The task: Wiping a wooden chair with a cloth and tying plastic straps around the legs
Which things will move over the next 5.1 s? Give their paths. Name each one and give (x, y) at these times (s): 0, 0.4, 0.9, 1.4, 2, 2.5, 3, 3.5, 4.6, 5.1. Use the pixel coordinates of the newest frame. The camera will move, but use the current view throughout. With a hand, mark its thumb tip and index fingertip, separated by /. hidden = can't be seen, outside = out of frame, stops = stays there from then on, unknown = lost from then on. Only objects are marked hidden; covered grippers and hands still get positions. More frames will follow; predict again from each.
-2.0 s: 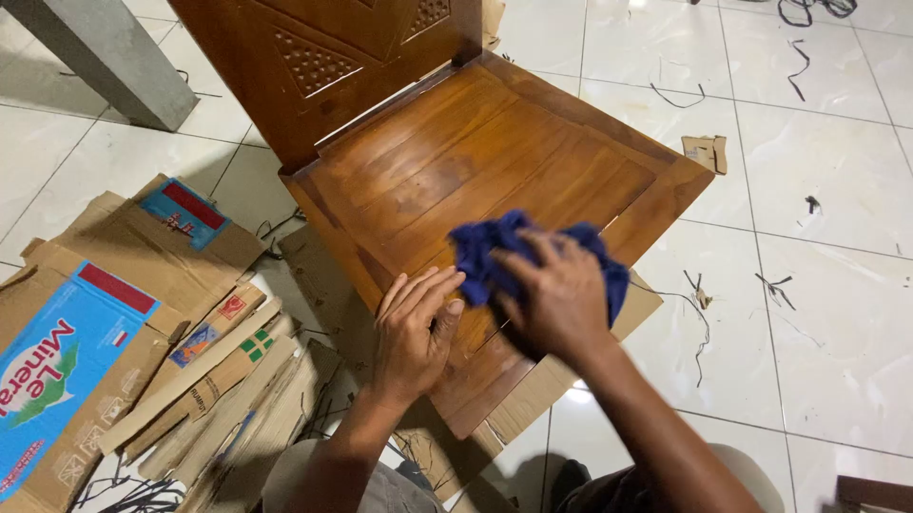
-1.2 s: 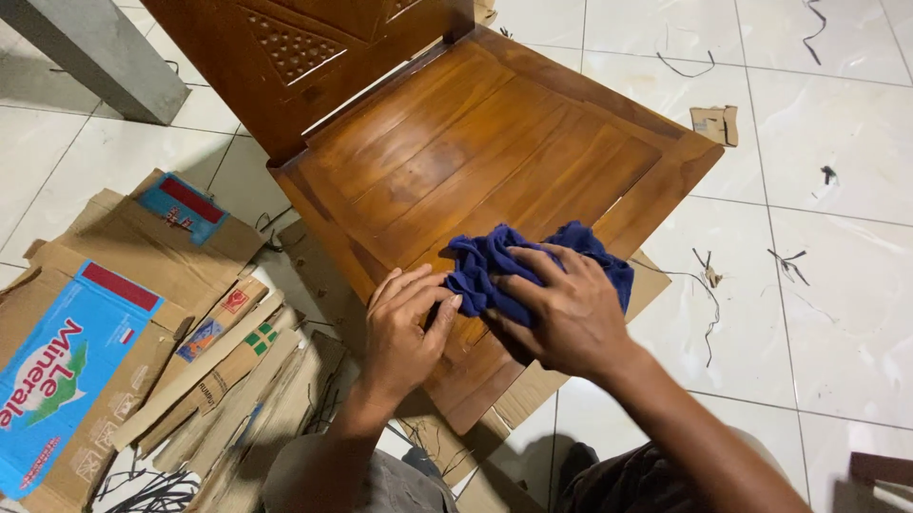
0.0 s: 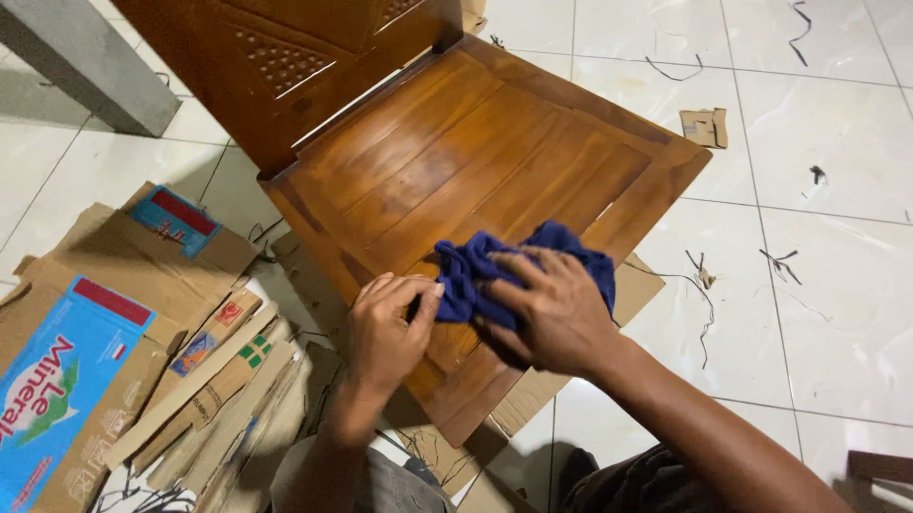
dark blue cloth: (519, 274) (632, 175) (653, 156) (493, 211) (535, 227) (514, 198) (504, 164) (407, 194) (356, 163) (335, 192)
left hand: (439, 288)/(439, 295) (442, 283)/(448, 289) (449, 287)/(449, 277) (436, 276)/(436, 264) (382, 285)/(369, 265) (419, 257)/(411, 220) (406, 248)/(393, 219) (377, 241)/(352, 199) (348, 238)/(320, 204) (338, 245)/(319, 201)
right hand: (489, 325)/(489, 291) (605, 191)/(621, 172) (625, 161)/(650, 150) (444, 251)/(469, 217) (502, 249)/(512, 218) (484, 222)/(495, 190) (476, 190)/(484, 159) (381, 229)/(384, 195) (330, 199)/(319, 173) (318, 224)/(314, 213)

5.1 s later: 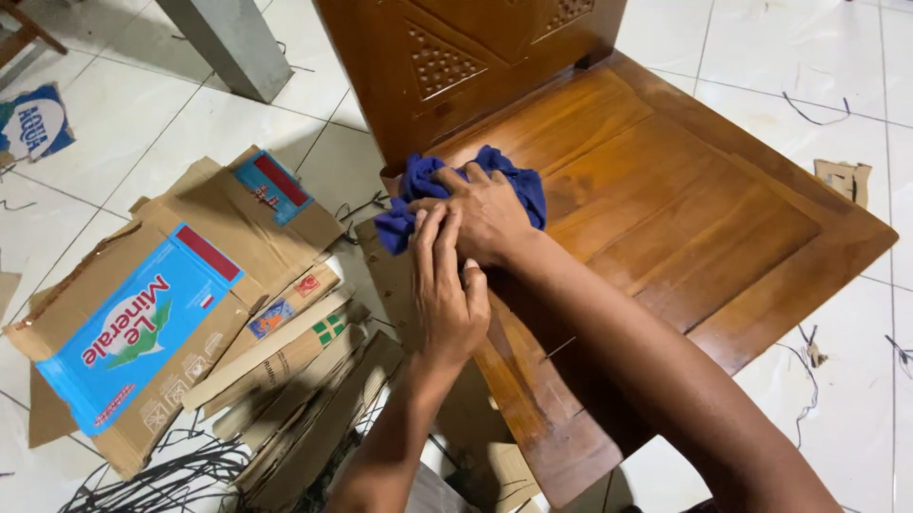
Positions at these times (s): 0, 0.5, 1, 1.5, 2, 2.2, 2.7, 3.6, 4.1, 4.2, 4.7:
dark blue cloth: (459, 195) (690, 188) (757, 228) (765, 194) (695, 110) (677, 86) (548, 171) (567, 142) (744, 167) (762, 183) (686, 196)
left hand: (470, 259)/(462, 210) (563, 307)/(542, 249) (566, 277)/(552, 220) (572, 276)/(561, 213) (578, 225)/(570, 169) (577, 223)/(564, 168) (519, 174)/(505, 147) (524, 184)/(528, 160) (524, 193)/(527, 173) stops
right hand: (437, 225)/(432, 213) (654, 205)/(659, 178) (716, 238)/(726, 215) (720, 202)/(730, 184) (658, 121)/(661, 103) (636, 97)/(644, 76) (502, 202)/(497, 183) (528, 163)/(531, 134) (700, 183)/(712, 151) (719, 199)/(730, 165) (639, 216)/(647, 188)

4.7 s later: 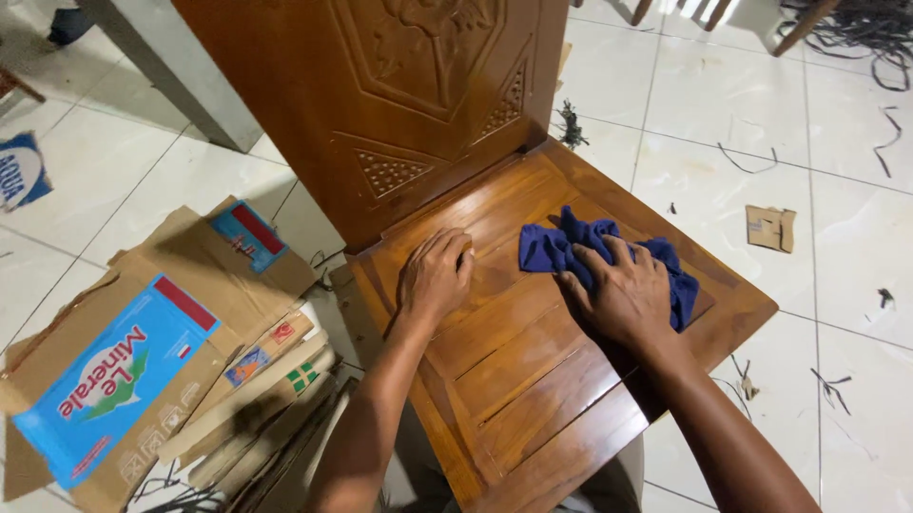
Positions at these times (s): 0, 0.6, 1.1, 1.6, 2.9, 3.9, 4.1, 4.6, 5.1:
dark blue cloth: (606, 261) (549, 201) (552, 191) (532, 100) (481, 121) (454, 135) (438, 95) (431, 180) (395, 194)
left hand: (467, 252)/(469, 239) (481, 240)/(477, 230) (477, 219)/(478, 212) (473, 219)/(473, 212) (467, 227)/(455, 219) (470, 240)/(458, 243) (468, 248)/(461, 247) (418, 265)/(411, 251) (427, 268)/(415, 271)
right hand: (565, 278)/(575, 250) (515, 212)/(523, 193) (538, 215)/(530, 189) (500, 126)/(538, 81) (453, 152)/(457, 120) (435, 166)/(433, 155) (409, 132)/(413, 116) (417, 214)/(404, 211) (371, 227)/(369, 228)

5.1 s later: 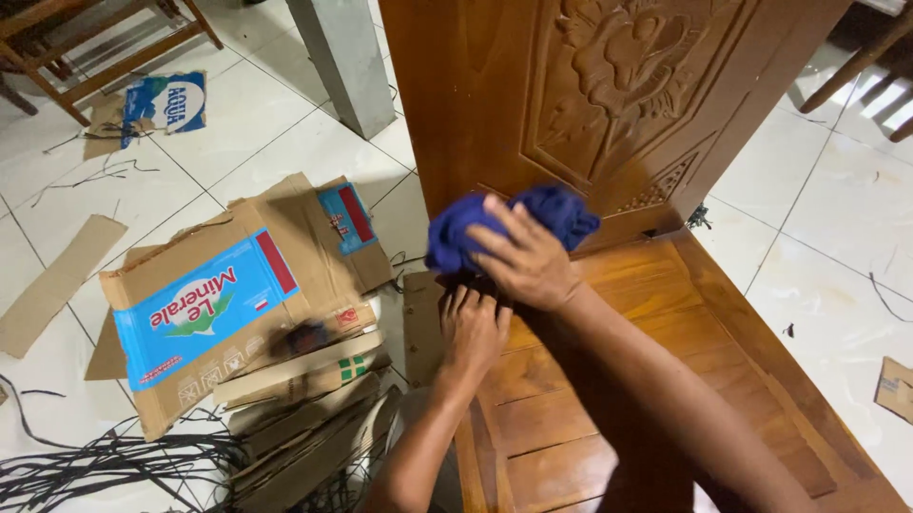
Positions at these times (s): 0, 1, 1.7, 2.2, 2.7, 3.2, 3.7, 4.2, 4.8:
dark blue cloth: (511, 228) (523, 137) (522, 58) (526, 148) (550, 127) (537, 64) outside outside outside
left hand: (507, 304)/(494, 302) (511, 302)/(487, 264) (509, 308)/(488, 259) (512, 305)/(487, 263) (513, 312)/(489, 264) (512, 315)/(489, 265) (500, 324)/(491, 284) (511, 318)/(494, 267) (513, 310)/(496, 257)
right hand: (476, 253)/(474, 253) (477, 148)/(485, 157) (466, 84)/(479, 64) (475, 160)/(480, 165) (499, 152)/(499, 141) (467, 95)/(475, 84) outside outside outside

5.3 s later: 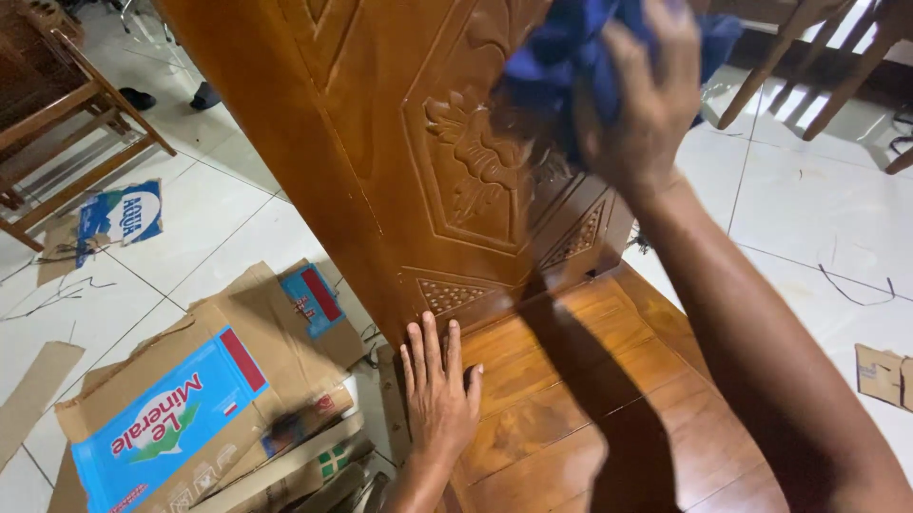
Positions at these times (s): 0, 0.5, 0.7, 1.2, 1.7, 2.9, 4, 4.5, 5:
dark blue cloth: (613, 64) (606, 196) (592, 252) (611, 298) (515, 340) (647, 291) (699, 357) (748, 490) (624, 439)
left hand: (481, 370)/(451, 323) (478, 365)/(450, 319) (469, 361)/(453, 319) (454, 363)/(452, 319) (446, 359)/(456, 319) (494, 363)/(484, 345) (503, 373)/(488, 344) (505, 374)/(489, 348) (495, 370)/(485, 348)
right hand: (568, 51)/(597, 22) (592, 206)/(614, 167) (594, 264)/(599, 241) (582, 305)/(590, 284) (455, 368)/(458, 354) (608, 287)/(626, 266) (661, 360)/(657, 319) (690, 492)/(693, 438) (579, 450)/(567, 398)

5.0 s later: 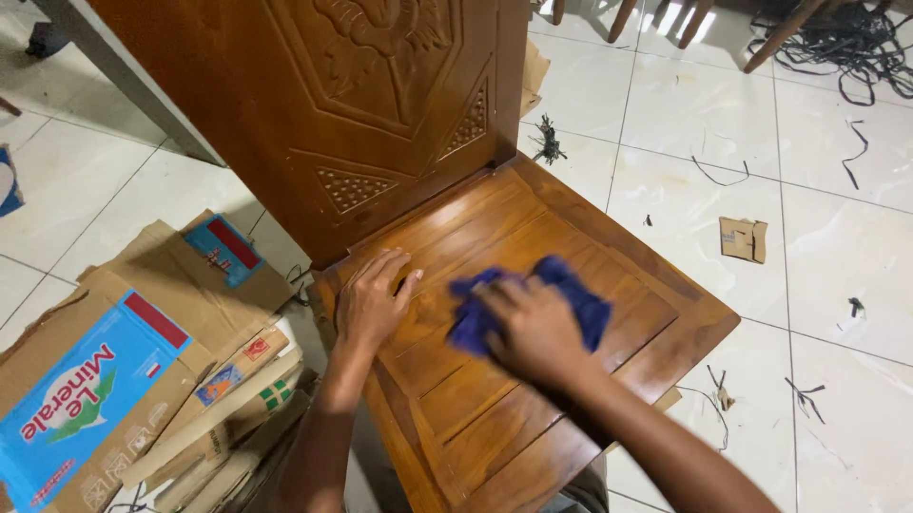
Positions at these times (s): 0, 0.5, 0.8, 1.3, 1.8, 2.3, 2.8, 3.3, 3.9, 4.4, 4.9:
dark blue cloth: (528, 306) (613, 315) (571, 309) (575, 306) (525, 371) (550, 331) (597, 268) (449, 355) (420, 301) (362, 278) (380, 267)
left hand: (415, 274)/(405, 257) (453, 368)/(433, 317) (460, 403)/(438, 341) (459, 399)/(440, 345) (447, 400)/(435, 359) (441, 402)/(430, 363) (439, 406)/(428, 369) (416, 412)/(363, 371) (404, 411)/(369, 369) (400, 405)/(359, 366) (399, 404)/(361, 364)
right hand: (493, 324)/(477, 281) (575, 322)/(572, 279) (523, 317)/(521, 272) (533, 313)/(531, 267) (491, 405)/(478, 363) (511, 351)/(500, 305) (552, 267)/(554, 231) (421, 406)/(392, 361) (391, 333)/(371, 298) (319, 297)/(320, 275) (339, 269)/(347, 259)

